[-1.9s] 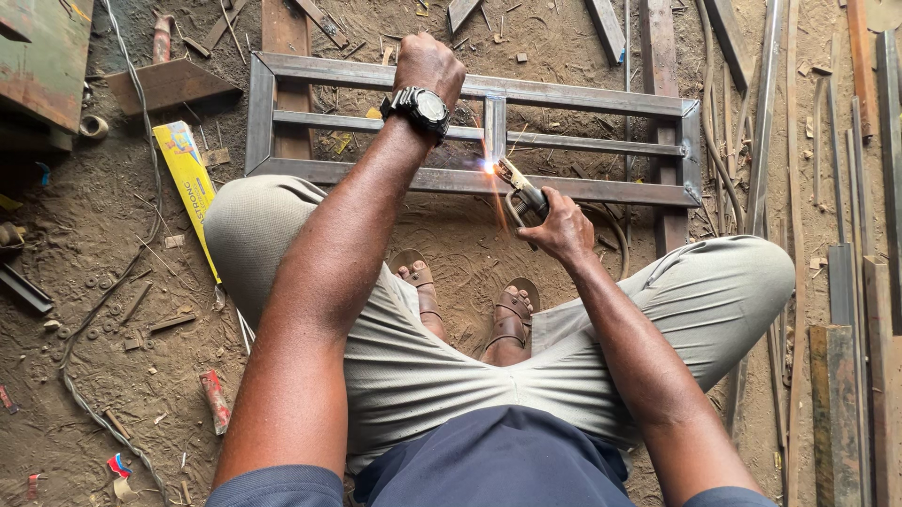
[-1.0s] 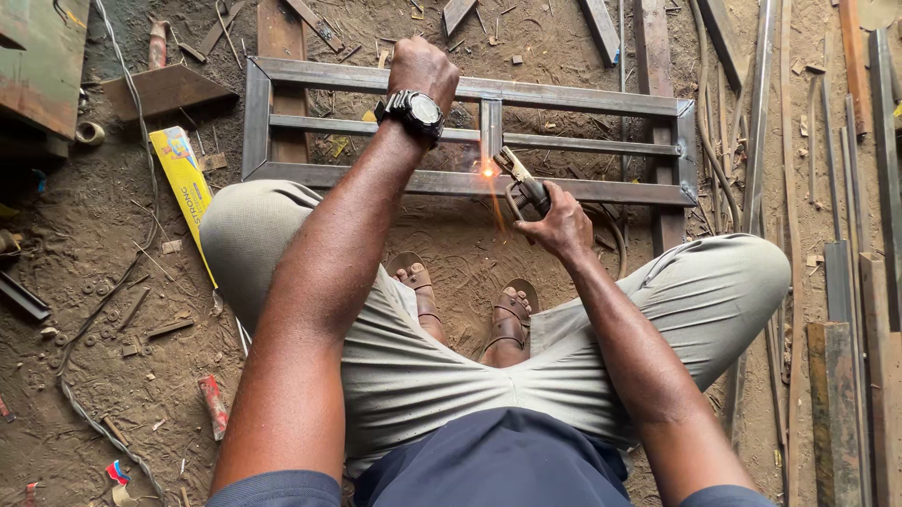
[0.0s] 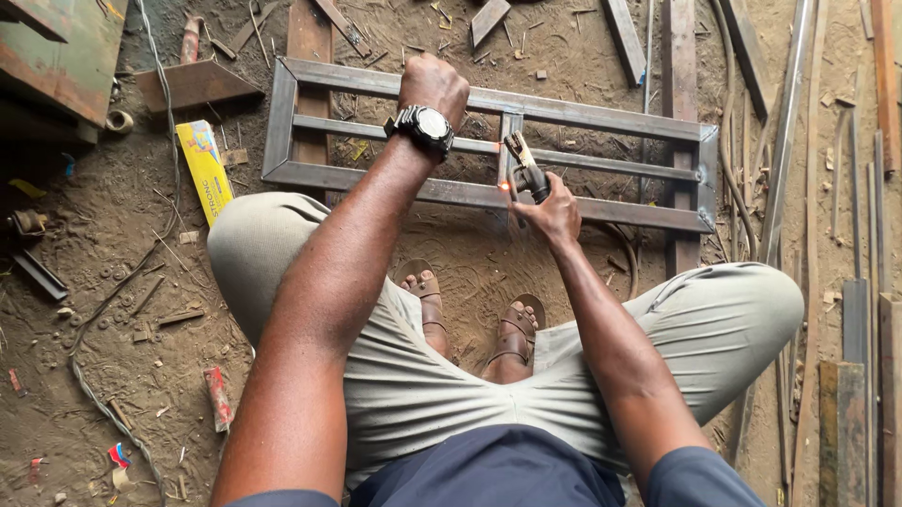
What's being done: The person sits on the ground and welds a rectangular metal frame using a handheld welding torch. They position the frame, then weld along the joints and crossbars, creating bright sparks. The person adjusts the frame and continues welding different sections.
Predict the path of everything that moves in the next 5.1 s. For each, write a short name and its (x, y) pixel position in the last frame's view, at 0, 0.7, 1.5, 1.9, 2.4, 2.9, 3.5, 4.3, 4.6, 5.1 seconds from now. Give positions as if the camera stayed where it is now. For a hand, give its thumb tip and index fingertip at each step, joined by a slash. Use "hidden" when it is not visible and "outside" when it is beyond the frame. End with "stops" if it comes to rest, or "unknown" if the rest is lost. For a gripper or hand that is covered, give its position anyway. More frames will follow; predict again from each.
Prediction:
left hand: (444, 105)/(429, 97) (451, 104)/(436, 94) (452, 98)/(444, 94) (453, 103)/(443, 95) (454, 103)/(444, 95) (452, 103)/(441, 93) (453, 96)/(442, 92) stops

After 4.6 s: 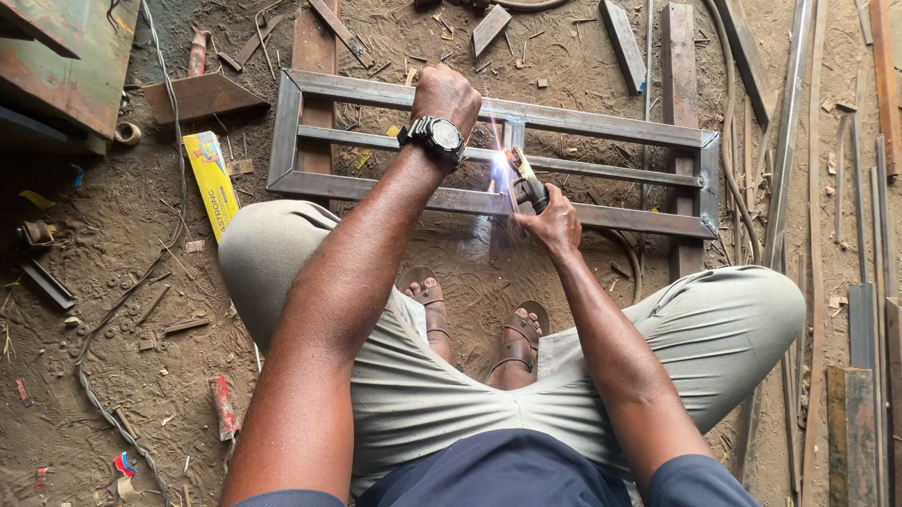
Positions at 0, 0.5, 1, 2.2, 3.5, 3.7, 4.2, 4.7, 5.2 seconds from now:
welding electrode holder with black handle: (530, 183) (530, 184) (530, 184) (548, 178) stops
right hand: (512, 215)/(542, 182) (507, 217)/(541, 185) (506, 219)/(538, 190) (525, 205)/(562, 184) (523, 206)/(561, 181) (524, 198)/(550, 170) (531, 209)/(570, 185) (528, 210)/(562, 186) (522, 210)/(560, 187)

